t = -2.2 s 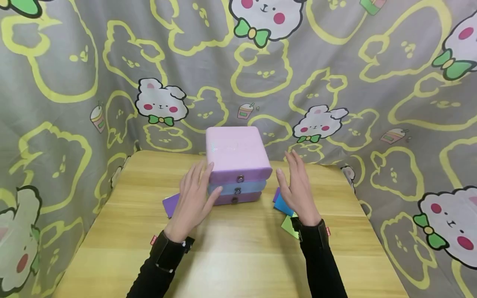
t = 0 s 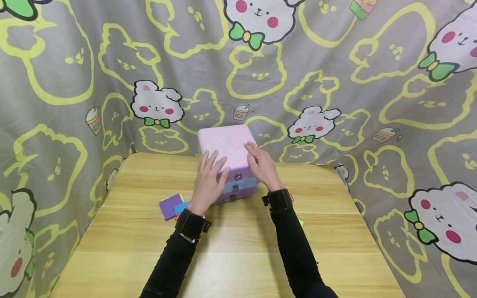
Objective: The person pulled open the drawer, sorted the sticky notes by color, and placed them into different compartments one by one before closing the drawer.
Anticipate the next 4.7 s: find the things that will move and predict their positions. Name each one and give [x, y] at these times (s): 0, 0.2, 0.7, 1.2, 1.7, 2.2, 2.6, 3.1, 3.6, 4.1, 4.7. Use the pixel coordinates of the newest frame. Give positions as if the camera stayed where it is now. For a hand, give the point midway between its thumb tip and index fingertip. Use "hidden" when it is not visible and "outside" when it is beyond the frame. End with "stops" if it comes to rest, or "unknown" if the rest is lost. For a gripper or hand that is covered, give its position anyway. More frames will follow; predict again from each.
left hand: [227, 164] [227, 164] [229, 163] [231, 162] [228, 151] [223, 145] [225, 142] [227, 142] stops
right hand: [248, 148] [248, 148] [247, 146] [247, 144] [247, 144] [247, 144] [247, 144] [251, 144] [259, 150] [262, 153] [266, 158]

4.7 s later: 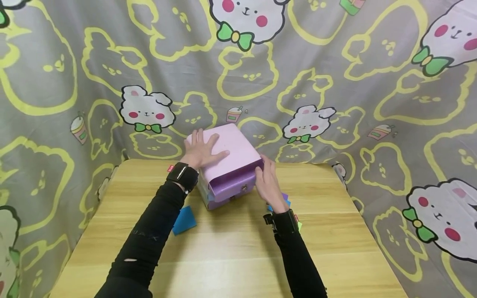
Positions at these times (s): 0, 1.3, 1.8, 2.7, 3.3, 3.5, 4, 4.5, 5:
blue sticky note pad: [278, 206] [278, 206] [278, 206] [273, 203] [274, 204] [273, 204] [269, 210] [268, 210] [274, 193]
right hand: [260, 160] [267, 163] [284, 168] [278, 206] [278, 207] [278, 207] [280, 212] [280, 209] [290, 193]

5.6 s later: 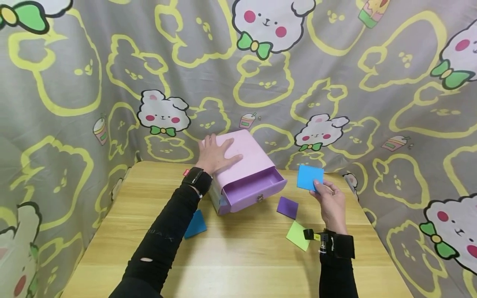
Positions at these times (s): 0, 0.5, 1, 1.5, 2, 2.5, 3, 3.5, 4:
blue sticky note pad: [310, 178] [308, 159] [282, 156] [261, 168] [257, 180] [257, 186] [258, 188] stops
right hand: [318, 181] [315, 163] [291, 158] [269, 167] [262, 179] [261, 184] [260, 185] [257, 187] [256, 186]

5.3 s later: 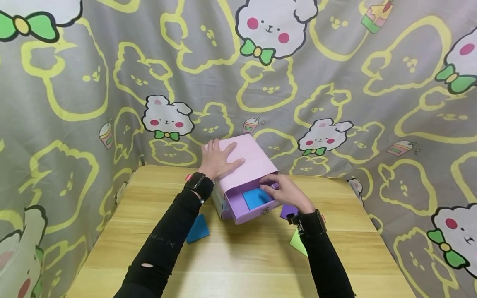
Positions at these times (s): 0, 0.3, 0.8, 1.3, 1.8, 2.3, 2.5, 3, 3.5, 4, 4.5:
left hand: [240, 151] [239, 151] [239, 151] [239, 151] [239, 152] [235, 155] [232, 166] [192, 179] [175, 204] [172, 219] [177, 227]
right hand: [260, 187] [261, 186] [265, 180] [262, 174] [261, 181] stops

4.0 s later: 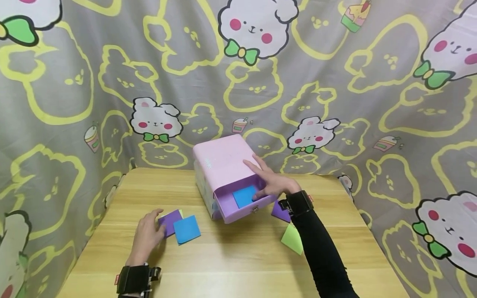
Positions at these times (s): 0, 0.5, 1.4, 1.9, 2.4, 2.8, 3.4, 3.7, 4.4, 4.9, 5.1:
blue sticky note pad: [187, 229] [187, 229] [188, 230] [187, 231] [186, 231] [185, 233] [182, 222] [181, 213] [193, 201] [206, 200] [212, 200]
left hand: [162, 220] [167, 228] [181, 230] [180, 232] [179, 230] [181, 230] [175, 223] [173, 217] [185, 207] [198, 206] [203, 205]

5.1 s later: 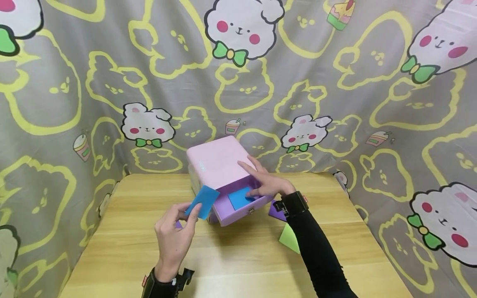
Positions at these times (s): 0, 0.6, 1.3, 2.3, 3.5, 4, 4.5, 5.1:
blue sticky note pad: [203, 203] [211, 199] [216, 200] [224, 200] [231, 202] stops
left hand: [196, 209] [206, 205] [212, 205] [221, 205] [227, 208] stops

